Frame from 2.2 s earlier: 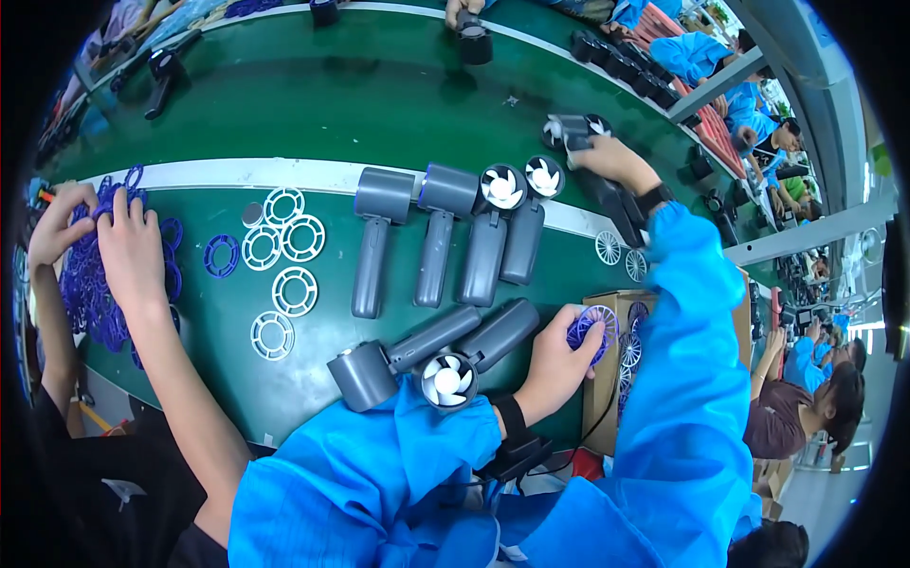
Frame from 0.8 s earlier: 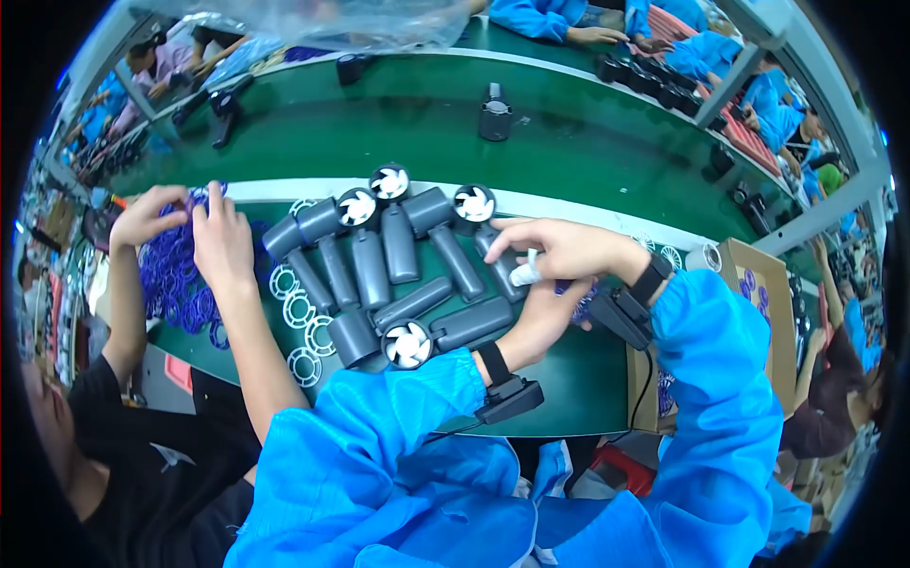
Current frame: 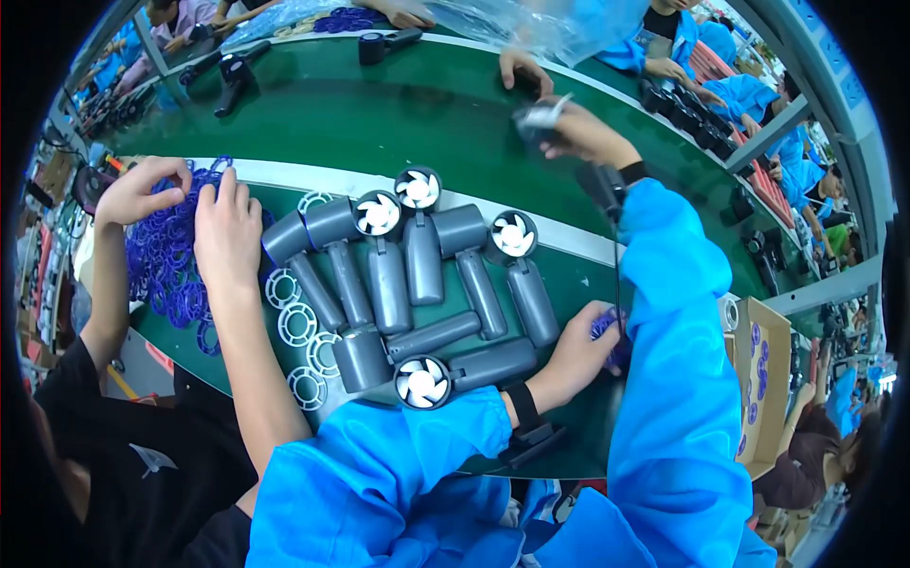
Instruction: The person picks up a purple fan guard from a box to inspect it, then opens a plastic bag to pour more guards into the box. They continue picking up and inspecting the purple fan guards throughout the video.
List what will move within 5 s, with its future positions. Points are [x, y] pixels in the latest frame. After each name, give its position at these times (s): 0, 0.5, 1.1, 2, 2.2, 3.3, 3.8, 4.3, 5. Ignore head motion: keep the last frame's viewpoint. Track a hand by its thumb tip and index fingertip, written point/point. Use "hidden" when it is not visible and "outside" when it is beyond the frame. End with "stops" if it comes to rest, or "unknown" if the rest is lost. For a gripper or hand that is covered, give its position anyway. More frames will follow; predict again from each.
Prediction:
stack of purple fan guards: [611, 338] [618, 330] [613, 332] [607, 335] [610, 338] [610, 384] [666, 428] [664, 432] [675, 377]
black handheld fan: [537, 125] [598, 189] [500, 88] hidden hidden hidden hidden hidden hidden
large cardboard box: [764, 381] [764, 381] [764, 381] [764, 381] [756, 393] [732, 335] stops
purple fan guard: hidden hidden hidden hidden hidden [642, 382] [707, 441] [697, 441] [700, 449]
left hand: [622, 324]/[622, 321] [628, 318]/[627, 318] [625, 318]/[621, 312] [622, 328]/[618, 328] [623, 328]/[618, 330] [637, 381]/[631, 379] [700, 415]/[689, 418] [692, 434]/[679, 431] [694, 370]/[692, 352]
right hand: [532, 108]/[529, 112] [612, 176]/[599, 178] [516, 112]/[517, 86] [722, 486]/[740, 470] [720, 469]/[733, 463] [653, 402]/[665, 364] [707, 456]/[724, 452] [691, 477]/[714, 455] [693, 477]/[705, 452]

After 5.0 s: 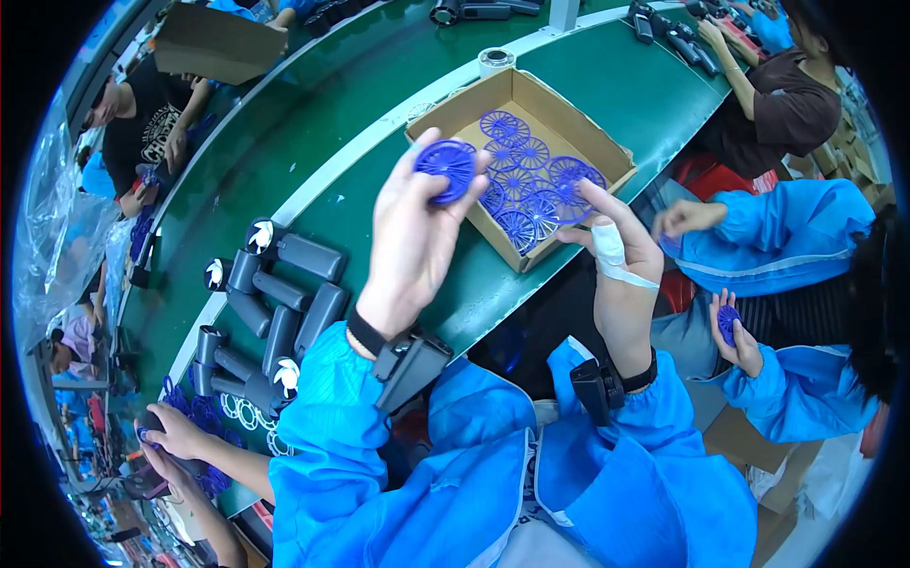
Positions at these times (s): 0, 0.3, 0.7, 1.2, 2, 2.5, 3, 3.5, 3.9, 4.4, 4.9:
stack of purple fan guards: [445, 170] [486, 209] [499, 238] [508, 244] [510, 259] [494, 189] [486, 160] [532, 244] [570, 332] [563, 375] [560, 358]
clear plastic bag: hidden hidden hidden hidden [547, 171] [432, 282] [434, 353] [499, 420] [522, 438] [466, 469] [374, 426]
purple fan guard: [569, 190] [578, 206] [592, 195] [567, 207] hidden hidden [617, 235] [668, 346] [622, 364] [623, 242] hidden
left hand: [439, 149]/[445, 134] [509, 192]/[506, 175] [532, 219]/[522, 215] [542, 229]/[535, 221] [527, 245]/[520, 220] [386, 251]/[377, 211] [147, 422]/[145, 393] [497, 289]/[503, 235] [539, 355]/[564, 329] [578, 409]/[616, 387] [555, 403]/[594, 393]
right hand: [598, 222]/[585, 185] [604, 203]/[602, 164] [607, 205]/[614, 171] [586, 204]/[574, 198] [652, 218]/[624, 203] [628, 184]/[614, 173] [626, 228]/[614, 225] [666, 345]/[661, 322] [620, 372]/[623, 354] [624, 235]/[620, 230] [724, 333]/[717, 363]

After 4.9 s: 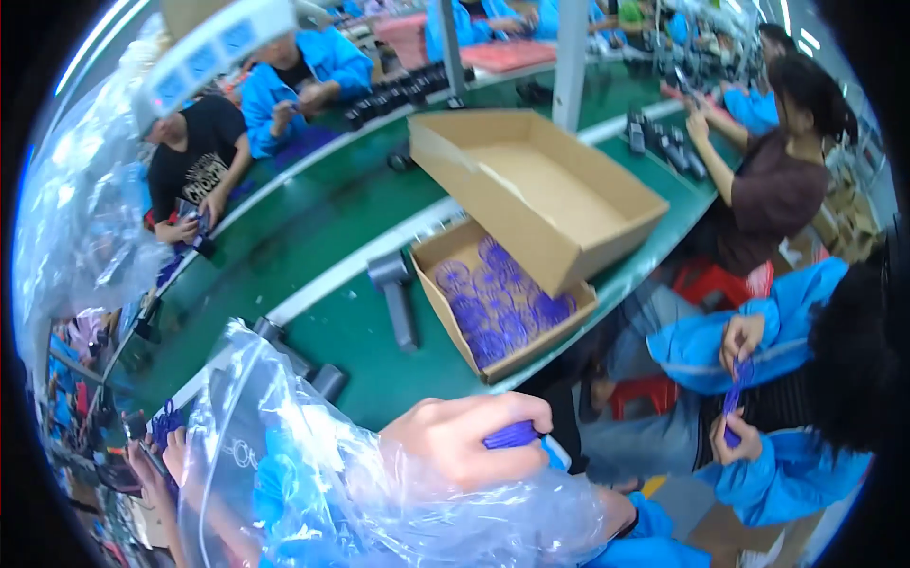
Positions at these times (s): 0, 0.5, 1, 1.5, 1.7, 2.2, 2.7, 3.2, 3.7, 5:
stack of purple fan guards: [512, 435] [199, 267] [209, 313] [213, 310] [232, 299] [400, 350] [438, 392] [429, 354] [451, 413] [441, 399]
clear plastic bag: [363, 476] [155, 70] hidden [124, 33] hidden hidden hidden hidden hidden hidden
purple fan guard: hidden hidden hidden hidden hidden [523, 360] [503, 397] [571, 382] hidden hidden
left hand: [506, 469]/[536, 462] [205, 238]/[202, 233] [202, 287]/[204, 290] [207, 282]/[207, 284] [218, 278]/[219, 258] [411, 334]/[416, 314] [460, 387]/[467, 373] [433, 345]/[442, 324] [478, 415]/[477, 399] [465, 383]/[467, 375]

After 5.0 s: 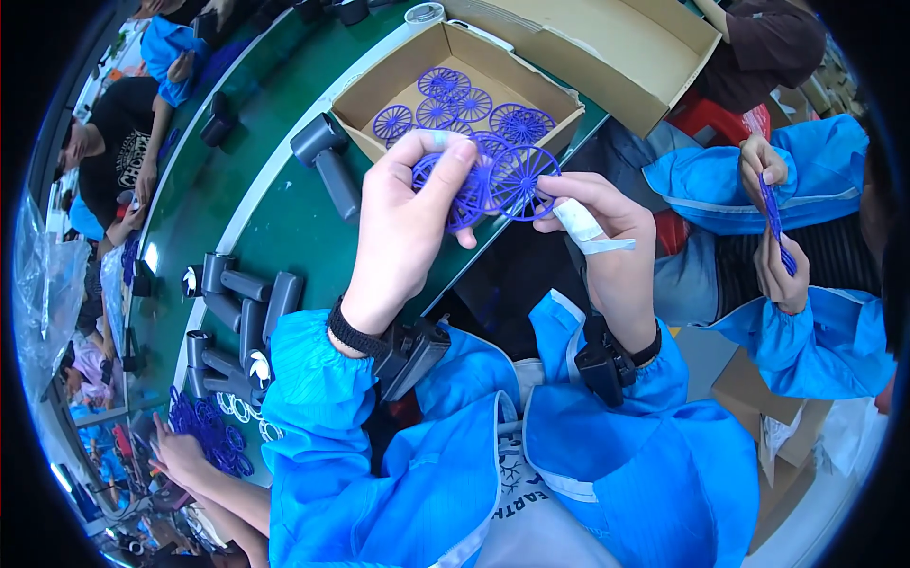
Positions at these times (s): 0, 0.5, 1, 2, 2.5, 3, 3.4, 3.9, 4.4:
stack of purple fan guards: [449, 189] [444, 176] [440, 170] [441, 166] [414, 124] [460, 192] [467, 213] [455, 193] [464, 208]
purple fan guard: [525, 183] outside stops
purple fan guard: hidden [481, 164] [533, 155] [525, 149] [573, 195] hidden hidden hidden hidden
purple fan guard: hidden hidden hidden hidden hidden [516, 185] [552, 187] [527, 170] [540, 195]
left hand: [478, 151]/[476, 150] [458, 137]/[460, 138] [466, 134]/[467, 134] [461, 127]/[466, 123] [404, 107]/[417, 90] [504, 186]/[497, 176] [492, 162]/[511, 158] [500, 164]/[495, 143] [511, 179]/[513, 166]
right hand: [564, 206]/[545, 181] [626, 80]/[624, 44] [565, 172]/[547, 157] [554, 159]/[555, 121] [585, 202]/[582, 190] [556, 197]/[551, 178] [568, 214]/[574, 195] [587, 207]/[591, 164] [579, 234]/[560, 201]

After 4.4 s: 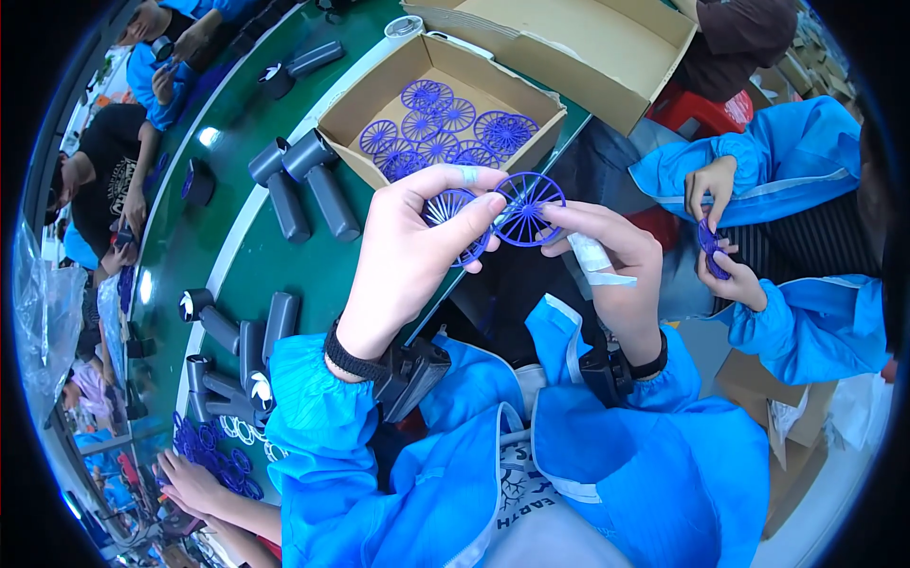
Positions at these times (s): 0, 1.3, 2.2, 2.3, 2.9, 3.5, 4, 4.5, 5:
stack of purple fan guards: [455, 226] [456, 212] [451, 198] [452, 195] [449, 195] [432, 192] [460, 197] [466, 224] [463, 234]
purple fan guard: [529, 209] [528, 192] [528, 180] [527, 183] [526, 186] [562, 229] hidden hidden hidden
purple fan guard: hidden hidden hidden hidden hidden hidden [479, 180] [545, 218] [529, 209]
left hand: [499, 196]/[500, 181] [484, 177]/[476, 159] [474, 174]/[467, 140] [492, 188]/[477, 146] [493, 190]/[473, 153] [446, 165]/[440, 139] [481, 178]/[482, 168] [492, 184]/[493, 164] [505, 200]/[511, 189]
right hand: [569, 244]/[548, 213] [555, 209]/[557, 182] [564, 222]/[557, 176] [561, 224]/[553, 179] [567, 220]/[553, 178] [578, 254]/[573, 233] [564, 228]/[559, 215] [565, 246]/[573, 209] [587, 234]/[590, 196]

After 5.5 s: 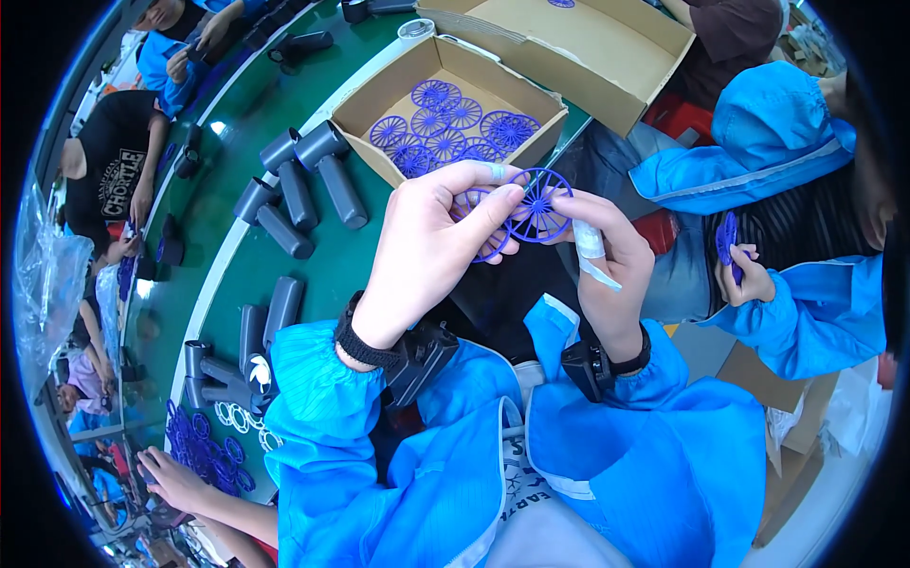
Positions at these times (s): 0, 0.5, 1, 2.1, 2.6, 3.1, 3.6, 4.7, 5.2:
stack of purple fan guards: [479, 224] [476, 188] [491, 176] [519, 170] [623, 189] hidden hidden hidden hidden
small cardboard box: [448, 122] [448, 122] [448, 122] [448, 122] [448, 122] [448, 122] [451, 129] [439, 87] [436, 110]
purple fan guard: [536, 204] [566, 100] outside stops
left hand: [515, 193]/[517, 179] [475, 151]/[493, 132] [510, 200]/[534, 202] [429, 131]/[478, 136] [456, 149]/[464, 152] [466, 185]/[464, 183] [473, 149]/[450, 112] [458, 188]/[436, 131] [461, 199]/[448, 155]
right hand: [576, 227]/[562, 196] [611, 121]/[588, 91] [558, 162]/[522, 146] [549, 169]/[553, 143] [645, 187]/[646, 170] [527, 141]/[522, 129] [505, 171]/[511, 162] [523, 158]/[499, 153] [530, 151]/[500, 151]

